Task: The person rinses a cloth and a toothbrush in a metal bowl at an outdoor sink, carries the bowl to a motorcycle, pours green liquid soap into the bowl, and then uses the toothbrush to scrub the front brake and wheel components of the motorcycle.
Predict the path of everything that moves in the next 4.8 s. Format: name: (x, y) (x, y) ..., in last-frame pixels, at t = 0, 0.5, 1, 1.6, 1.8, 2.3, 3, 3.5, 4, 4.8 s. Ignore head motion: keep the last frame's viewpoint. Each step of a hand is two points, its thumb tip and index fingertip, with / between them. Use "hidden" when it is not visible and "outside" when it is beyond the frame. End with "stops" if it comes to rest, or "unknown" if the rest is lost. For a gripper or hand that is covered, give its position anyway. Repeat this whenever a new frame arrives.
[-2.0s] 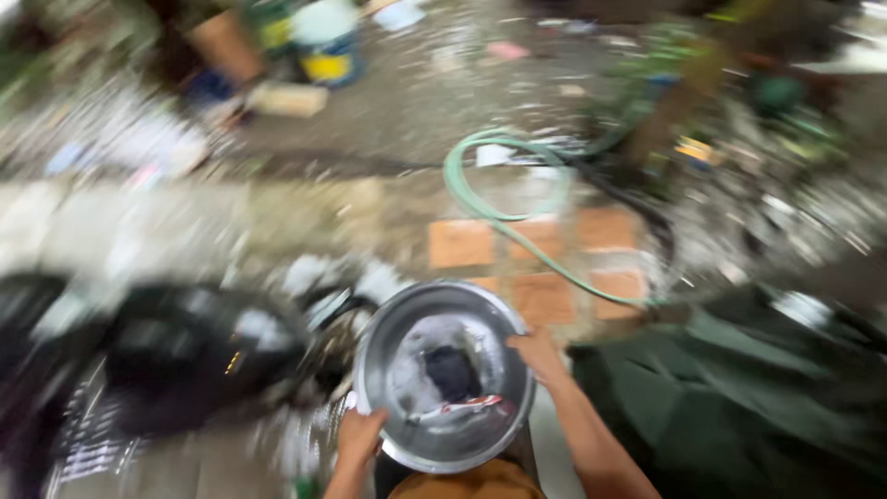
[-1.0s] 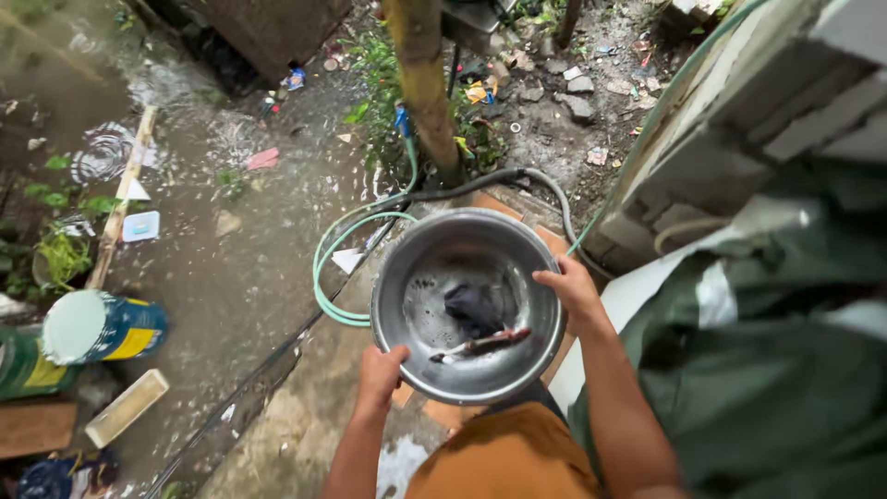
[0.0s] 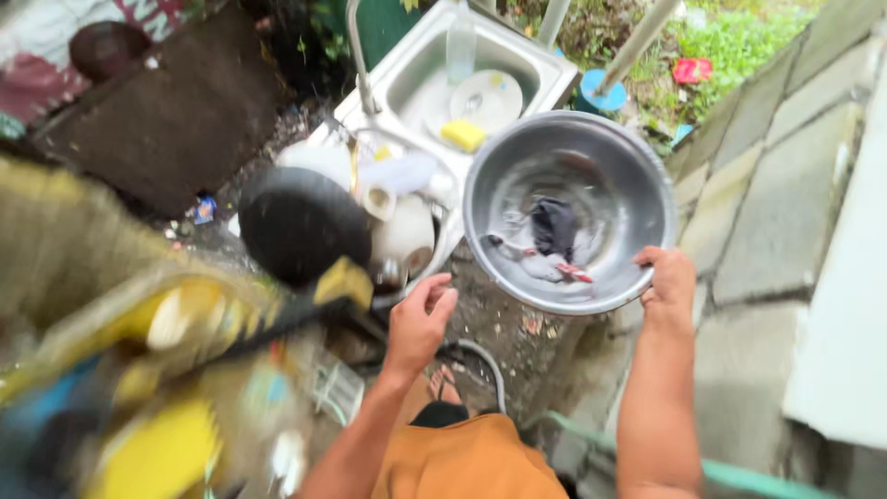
round metal bowl: (570, 212) (529, 98) (458, 67) (473, 72) (500, 46) outside outside (485, 64) (449, 80) (455, 83)
dark cloth: (553, 226) (522, 103) (461, 67) (476, 82) (486, 51) outside outside (501, 20) (454, 97) (419, 31)
red and white toothbrush: (543, 259) (520, 130) (469, 89) (488, 104) (496, 38) outside outside (501, 16) (467, 53) (467, 53)
metal faucet lever: hidden (382, 88) (368, 119) (376, 93) stops
left hand: (452, 291)/(447, 275) (408, 72)/(371, 78) (351, 120)/(365, 123) (471, 127)/(470, 128) (498, 103)/(494, 105) outside outside (466, 109)/(453, 112) (440, 106)/(420, 129) (414, 25)/(413, 42)
right hand: (644, 252)/(646, 248) (585, 106)/(587, 106) (514, 54)/(512, 55) (507, 3)/outside (517, 76)/(474, 59) outside outside (497, 20)/(484, 22) (466, 106)/(445, 75) (410, 24)/(413, 47)

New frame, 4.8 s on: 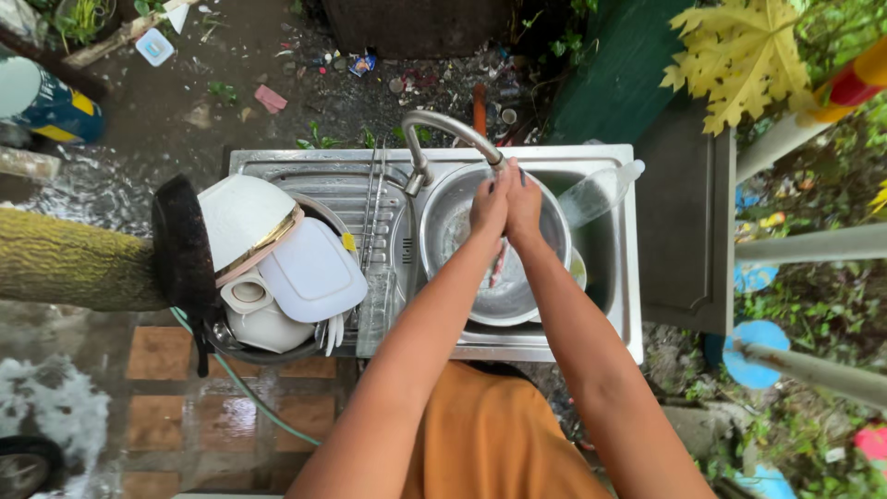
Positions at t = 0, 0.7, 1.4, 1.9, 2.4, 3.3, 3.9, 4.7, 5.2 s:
dark cloth: (516, 176) (516, 188) (493, 196) (513, 205) (501, 195) (513, 184) (496, 183) (505, 199) (500, 185)
left hand: (504, 172)/(505, 176) (517, 197)/(521, 166) (491, 196)/(491, 183) (490, 202)/(490, 194) (492, 163)/(499, 166) (512, 195)/(512, 181) (483, 175)/(483, 182) (515, 216)/(507, 214) (514, 205)/(505, 200)
right hand: (511, 163)/(500, 180) (510, 215)/(518, 171) (524, 162)/(522, 171) (520, 157)/(521, 152) (523, 187)/(520, 178) (527, 181)/(529, 176) (499, 202)/(497, 186) (495, 153)/(499, 173) (485, 161)/(502, 148)

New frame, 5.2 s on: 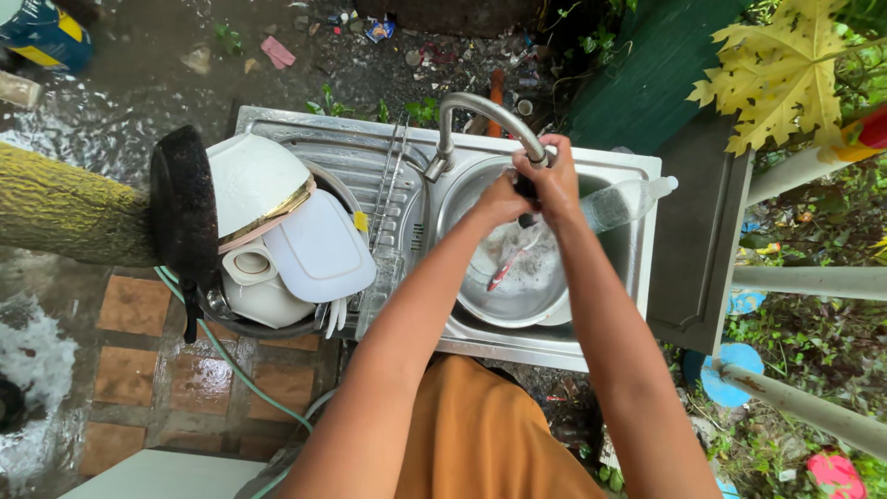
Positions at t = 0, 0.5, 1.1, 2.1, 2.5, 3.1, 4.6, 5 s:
round metal bowl: (510, 249) (510, 249) (510, 249) (510, 249) (510, 249) (511, 241) hidden (728, 98)
dark cloth: (528, 184) (533, 193) (528, 179) (528, 191) (511, 226) (484, 280) hidden (642, 62)
red and white toothbrush: (504, 268) (504, 268) (504, 268) (504, 268) (504, 268) (510, 263) outside outside
left hand: (538, 206)/(528, 199) (541, 211)/(535, 205) (542, 203)/(539, 176) (542, 214)/(537, 203) (524, 222)/(514, 223) (452, 278)/(458, 268) unknown
right hand: (519, 158)/(538, 146) (532, 132)/(524, 157) (516, 161)/(535, 146) (520, 167)/(518, 156) (526, 156)/(523, 182) (511, 251)/(531, 261) outside outside/(869, 414)

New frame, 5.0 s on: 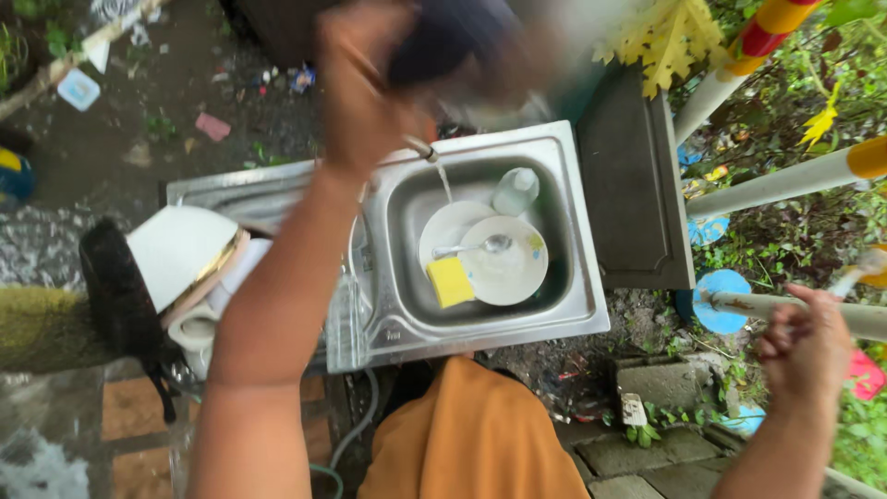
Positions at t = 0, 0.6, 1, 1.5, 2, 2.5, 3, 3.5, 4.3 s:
round metal bowl: (506, 49) (455, 259) (455, 247) (458, 247) (476, 257) (474, 254) stops
dark cloth: (446, 39) (465, 348) (457, 341) (438, 249) (446, 255) stops
red and white toothbrush: (843, 284) (551, 239) (467, 242) (484, 259) stops
clear plastic bottle: (516, 191) (516, 191) (516, 191) (517, 170) (534, 173) (538, 165) stops
left hand: (463, 35)/(435, 13) (448, 331)/(441, 332) (438, 322)/(440, 319) (413, 265)/(398, 247) (404, 255)/(379, 244) (407, 264)/(391, 260) (394, 330)/(396, 324) (335, 427)/(339, 418) (408, 280)/(383, 267)
right hand: (830, 295)/(800, 295) (557, 277)/(551, 258) (467, 259)/(472, 241) (555, 148)/(573, 141) (551, 179)/(583, 153) (535, 278)/(539, 271) (533, 259)/(556, 250) (459, 184)/(458, 189) (526, 247)/(559, 227)

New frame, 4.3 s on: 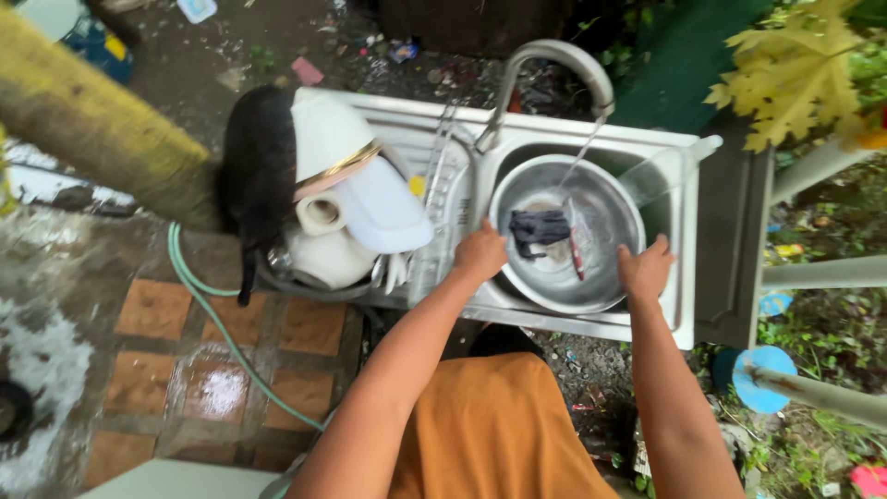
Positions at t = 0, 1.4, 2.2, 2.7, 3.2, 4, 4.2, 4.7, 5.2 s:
round metal bowl: (565, 234) (579, 230) stops
dark cloth: (538, 230) (552, 219) (537, 242) (537, 242) (539, 238) (590, 186) (597, 181) (603, 174) (594, 165)
red and white toothbrush: (575, 247) (575, 247) (590, 231) (584, 236) stops
left hand: (503, 241)/(481, 222) (512, 238)/(491, 193) (510, 264)/(490, 202) (510, 263)/(489, 204) (505, 239)/(487, 201) (567, 172)/(564, 171) (573, 167)/(557, 168) (584, 148)/(578, 142) (574, 138)/(574, 140)
right hand: (625, 243)/(667, 231) (568, 211)/(581, 172) (576, 232)/(593, 217) (582, 146)/(571, 144) (539, 244)/(549, 235) (601, 164)/(594, 156) (598, 150)/(599, 160) (621, 176)/(622, 180) (610, 134)/(605, 133)

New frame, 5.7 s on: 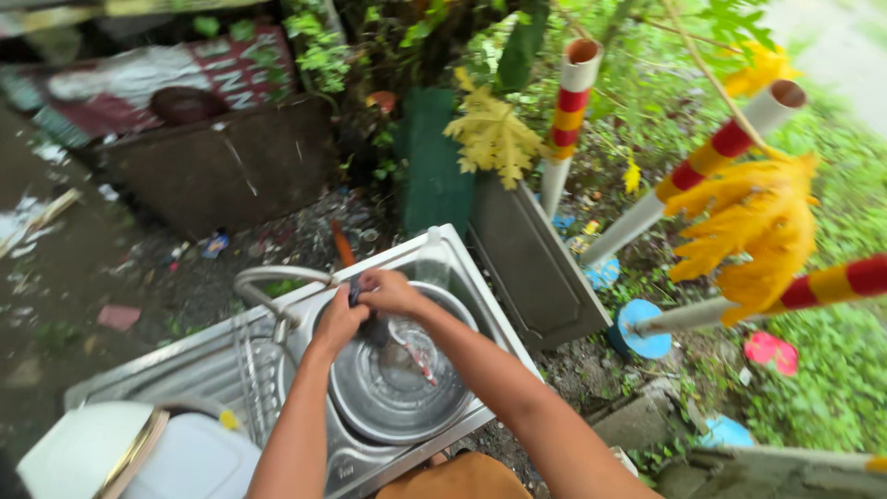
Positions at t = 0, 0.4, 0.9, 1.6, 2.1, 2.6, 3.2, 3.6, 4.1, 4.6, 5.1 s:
round metal bowl: (402, 365) (402, 365) (402, 365) (402, 365) (402, 365) (402, 365) (402, 365) (402, 365) (402, 365) (411, 357) (419, 355)
dark cloth: (360, 297) (351, 295) (330, 313) (363, 323) (363, 312) (363, 303) (361, 293) (358, 296) (358, 298) (385, 374) (385, 374)
left hand: (362, 306)/(352, 289) (344, 300)/(344, 285) (314, 335)/(313, 322) (397, 337)/(393, 331) (393, 366)/(390, 367) (363, 300)/(351, 294) (360, 291)/(342, 279) (354, 299)/(347, 285) (355, 300)/(347, 284) (342, 357)/(341, 347) (283, 345)/(266, 347)
right hand: (366, 298)/(367, 285) (355, 319)/(349, 276) (363, 315)/(359, 295) (344, 314)/(339, 307) (370, 307)/(377, 329) (383, 292)/(381, 290) (360, 308)/(360, 286) (360, 317)/(358, 287) (362, 322)/(359, 292) (460, 338)/(465, 307) (471, 361)/(477, 365)

